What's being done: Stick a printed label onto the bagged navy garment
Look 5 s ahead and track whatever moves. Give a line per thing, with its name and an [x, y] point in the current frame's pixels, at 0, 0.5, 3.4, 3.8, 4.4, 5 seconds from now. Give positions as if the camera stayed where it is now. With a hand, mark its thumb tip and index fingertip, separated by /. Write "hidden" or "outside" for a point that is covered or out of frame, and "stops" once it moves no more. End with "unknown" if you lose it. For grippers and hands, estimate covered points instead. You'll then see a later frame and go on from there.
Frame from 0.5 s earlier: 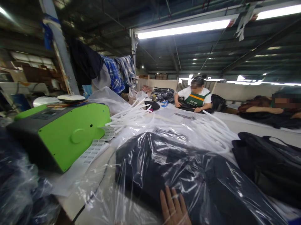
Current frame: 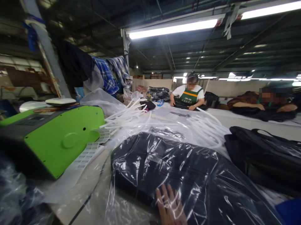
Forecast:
navy garment in clear plastic bag: [181, 181] [179, 179] [172, 150] stops
white sheet of barcode labels: [86, 159] [86, 159] [90, 146] [152, 145] [165, 165] [165, 161]

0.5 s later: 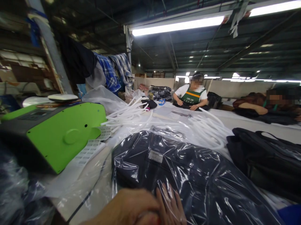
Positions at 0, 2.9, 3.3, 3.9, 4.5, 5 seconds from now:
navy garment in clear plastic bag: [181, 180] [175, 150] stops
white sheet of barcode labels: [86, 155] [91, 143] [153, 144] [166, 164] stops
left hand: [165, 200]/[167, 184] [87, 141]/[83, 143] [151, 141]/[146, 143] [165, 174]/[168, 166] [170, 170]/[170, 167] [172, 172]/[172, 171]

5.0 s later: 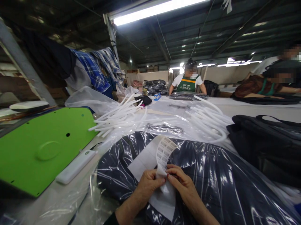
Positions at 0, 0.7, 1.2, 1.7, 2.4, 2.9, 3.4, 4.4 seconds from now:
white sheet of barcode labels: [160, 169] [152, 159] [75, 156] [85, 152] [87, 155] stops
small white printed label: [164, 172] [176, 169] [176, 171] [175, 172] [165, 182] [163, 185] [162, 191] [166, 159]
left hand: [168, 180]/[169, 177] [152, 167]/[152, 157] [72, 146]/[74, 137] [71, 155]/[73, 144] [160, 182]/[161, 189] [163, 185]/[159, 188] [160, 184]/[167, 181] [163, 158]/[164, 159]
right hand: [169, 176]/[166, 174] [180, 168]/[175, 168] unknown

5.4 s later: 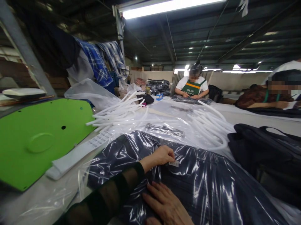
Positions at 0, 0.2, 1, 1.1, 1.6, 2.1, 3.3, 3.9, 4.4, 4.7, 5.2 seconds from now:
left hand: [173, 161]/[174, 162] [173, 161]/[174, 162] [174, 162]/[174, 161] [174, 162]/[174, 162] [174, 163]/[174, 158] [185, 184]/[180, 171] [103, 188]/[108, 172] [85, 216]/[92, 191] outside outside outside
right hand: outside/[142, 196] [145, 224]/[142, 195] [146, 222]/[142, 195] [146, 222]/[142, 195] [145, 222]/[142, 195] [149, 219]/[145, 201] outside/[152, 209] outside/[155, 218] outside outside/[153, 222] outside/[155, 219]

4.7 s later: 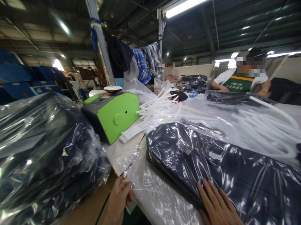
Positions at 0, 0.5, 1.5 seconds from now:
left hand: [133, 183]/[128, 178] [144, 174]/[137, 171] [170, 201]/[169, 195]

